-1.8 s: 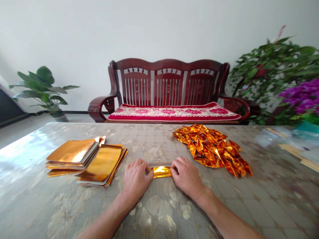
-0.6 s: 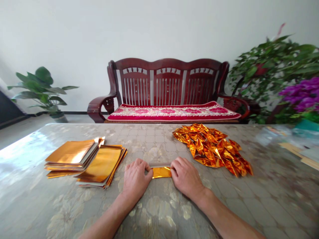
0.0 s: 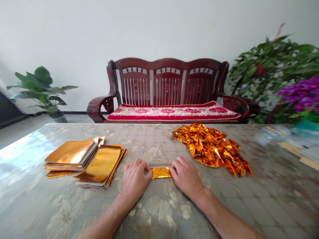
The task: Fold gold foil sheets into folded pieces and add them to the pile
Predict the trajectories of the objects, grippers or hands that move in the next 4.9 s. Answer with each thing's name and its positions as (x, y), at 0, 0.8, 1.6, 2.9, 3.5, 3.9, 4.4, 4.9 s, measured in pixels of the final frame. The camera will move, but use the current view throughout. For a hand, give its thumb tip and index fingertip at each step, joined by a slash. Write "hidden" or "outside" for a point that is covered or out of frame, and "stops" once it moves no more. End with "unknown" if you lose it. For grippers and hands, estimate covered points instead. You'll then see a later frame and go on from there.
left hand: (150, 170)/(149, 173) (149, 170)/(148, 171) (159, 176)/(164, 175) (160, 189)/(168, 179) (157, 193)/(164, 179) (156, 192)/(163, 178) (156, 190)/(162, 178) (156, 189)/(163, 175)
right hand: (173, 166)/(174, 170) (174, 166)/(176, 171) (173, 166)/(176, 170) (173, 168)/(172, 171) (171, 169)/(171, 170) (174, 165)/(172, 167) (174, 171)/(169, 173) (173, 171)/(167, 173)

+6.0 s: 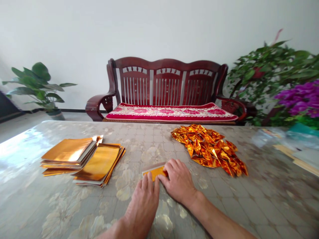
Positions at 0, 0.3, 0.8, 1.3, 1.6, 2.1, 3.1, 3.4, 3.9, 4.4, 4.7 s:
left hand: (152, 192)/(157, 178) (147, 192)/(153, 180) (140, 194)/(155, 184) (148, 186)/(162, 184) (151, 179)/(159, 179) (154, 177)/(154, 178) (150, 176)/(155, 178) (149, 177)/(155, 180) (147, 177)/(154, 179) (148, 176)/(153, 179) (151, 174)/(152, 180)
right hand: (162, 173)/(165, 173) (165, 172)/(166, 170) (172, 168)/(172, 168) (159, 180)/(161, 182) (160, 176)/(162, 181) (162, 172)/(164, 178) (161, 175)/(162, 179) (161, 174)/(162, 177) (162, 174)/(163, 178) stops

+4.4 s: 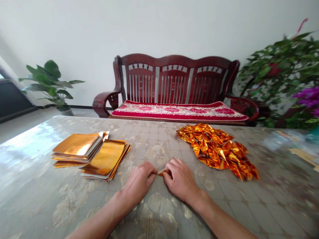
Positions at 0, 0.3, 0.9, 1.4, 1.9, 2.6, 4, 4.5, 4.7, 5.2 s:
folded gold foil sheet: (160, 173) (161, 172) (161, 172) (161, 170) (161, 170) (162, 172) (165, 169) (168, 173) stops
left hand: (153, 174)/(158, 177) (156, 172)/(156, 178) (156, 171)/(155, 176) (156, 171)/(155, 176) (156, 171)/(154, 175) (157, 171)/(154, 172) (160, 183)/(164, 178) (165, 186)/(171, 183) (165, 190)/(172, 186) (170, 189)/(172, 186)
right hand: (167, 171)/(168, 175) (166, 170)/(168, 174) (167, 170)/(169, 174) (166, 169)/(170, 174) (167, 170)/(169, 173) (167, 169)/(168, 173) (169, 168)/(169, 169) (171, 169)/(170, 172) (177, 165)/(173, 168) (176, 164)/(177, 164)

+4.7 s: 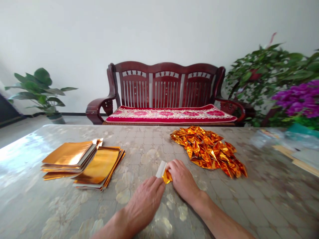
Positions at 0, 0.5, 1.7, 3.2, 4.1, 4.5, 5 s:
folded gold foil sheet: (165, 175) (164, 176) (166, 184) (164, 186) (164, 188) stops
right hand: (171, 168)/(168, 171) (171, 167)/(171, 167) (167, 172)/(166, 172) (164, 175)/(159, 177) (162, 176)/(158, 178) stops

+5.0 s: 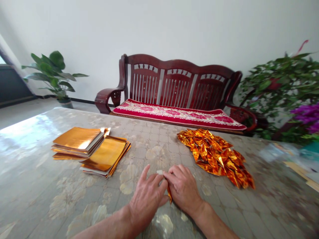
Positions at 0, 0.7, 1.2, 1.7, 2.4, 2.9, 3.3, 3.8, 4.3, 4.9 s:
left hand: (167, 195)/(168, 185) (164, 191)/(165, 177) (164, 192)/(165, 175) (166, 194)/(167, 179) (166, 195)/(166, 179) (166, 196)/(166, 179) (166, 196)/(165, 180) stops
right hand: (168, 176)/(163, 177) (168, 177)/(165, 179) (170, 179)/(165, 179) (172, 178)/(166, 181) (172, 177)/(173, 181) (173, 178)/(172, 183) (173, 179)/(173, 184) (172, 178)/(173, 184) (171, 181)/(166, 183) (171, 181)/(166, 184)

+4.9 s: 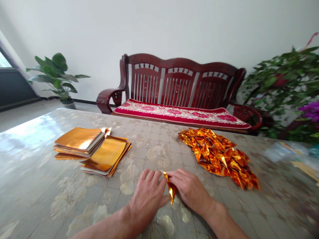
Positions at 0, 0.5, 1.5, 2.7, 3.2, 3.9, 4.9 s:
folded gold foil sheet: (171, 188) (171, 189) (171, 188) (164, 183) (164, 186) (167, 191) (165, 191)
left hand: (167, 196)/(165, 182) (167, 195)/(167, 182) (166, 192)/(168, 180) (161, 187)/(163, 175) (159, 184)/(157, 175) (161, 190)/(153, 185) (160, 188)/(158, 189)
right hand: (172, 182)/(167, 184) (171, 182)/(167, 183) (178, 185)/(174, 188) (166, 187)/(166, 187) (169, 185)/(166, 187) (173, 183)/(162, 173) (168, 183)/(167, 185)

